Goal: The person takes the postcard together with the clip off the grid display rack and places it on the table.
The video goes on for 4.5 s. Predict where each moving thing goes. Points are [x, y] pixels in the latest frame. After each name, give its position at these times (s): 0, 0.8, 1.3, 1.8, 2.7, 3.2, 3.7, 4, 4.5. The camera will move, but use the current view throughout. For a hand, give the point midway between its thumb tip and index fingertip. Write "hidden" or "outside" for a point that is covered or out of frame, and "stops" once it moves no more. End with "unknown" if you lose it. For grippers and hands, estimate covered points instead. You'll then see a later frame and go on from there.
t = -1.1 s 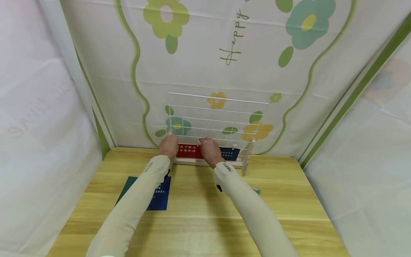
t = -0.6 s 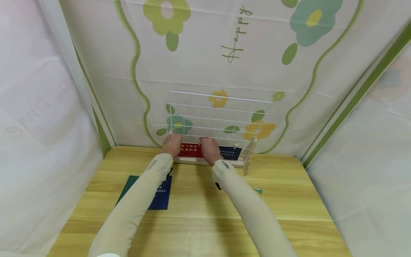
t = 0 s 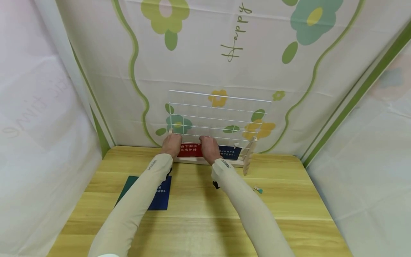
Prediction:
red postcard: [191, 150] [191, 154] [190, 157] [188, 163] [183, 170] [183, 173] [184, 175] [184, 177] [184, 180]
small wooden clip: [200, 141] [202, 141] [206, 142] [210, 145] [224, 161] [235, 171] [244, 176] [247, 179] [252, 184]
left hand: [178, 144] [176, 146] [174, 149] [172, 154] [163, 165] [163, 171] [165, 174] [165, 177] [164, 183]
right hand: [200, 141] [202, 141] [205, 145] [210, 150] [225, 161] [235, 170] [245, 176] [249, 179] [254, 185]

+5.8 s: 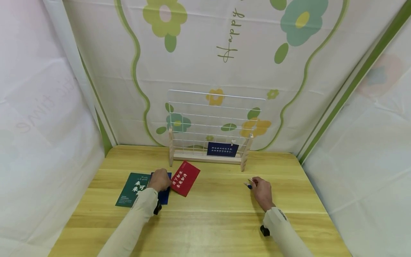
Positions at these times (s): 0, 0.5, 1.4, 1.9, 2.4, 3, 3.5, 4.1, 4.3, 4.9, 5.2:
left hand: [168, 186] [169, 188] [171, 193] [172, 193] [172, 194] [177, 176] [195, 157] [200, 153] [202, 151] [206, 149] [208, 150]
right hand: [252, 182] [254, 183] [254, 186] [256, 185] [253, 178] [241, 152] [236, 143] [234, 141] stops

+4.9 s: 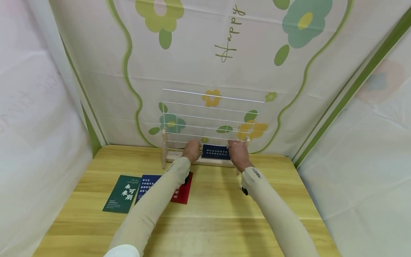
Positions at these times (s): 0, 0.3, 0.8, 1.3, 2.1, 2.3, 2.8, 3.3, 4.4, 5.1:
navy postcard with two lines of text: [217, 152] [217, 152] [217, 152] [216, 152] [214, 156] [213, 157] [211, 160] [211, 167] [209, 175] [209, 178]
small wooden clip: [228, 146] [228, 146] [228, 145] [228, 145] [231, 146] [232, 147] [239, 151] [246, 159] [260, 174] [262, 180]
left hand: [201, 151] [202, 153] [203, 150] [203, 149] [200, 151] [199, 152] [196, 156] [195, 162] [193, 173] [191, 181]
right hand: [228, 146] [229, 147] [230, 145] [229, 145] [231, 146] [233, 148] [240, 152] [247, 159] [261, 174] [266, 179]

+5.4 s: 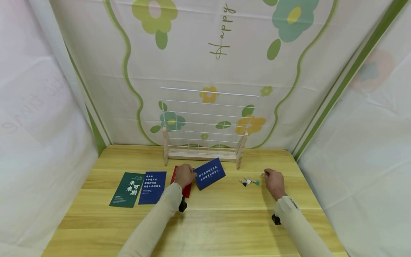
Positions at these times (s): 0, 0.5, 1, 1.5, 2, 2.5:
navy postcard with two lines of text: [209, 174] [209, 177] [209, 180] stops
left hand: [193, 177] [192, 183] [194, 190] [194, 193] [194, 197] [194, 198]
right hand: [267, 173] [267, 177] [269, 180] stops

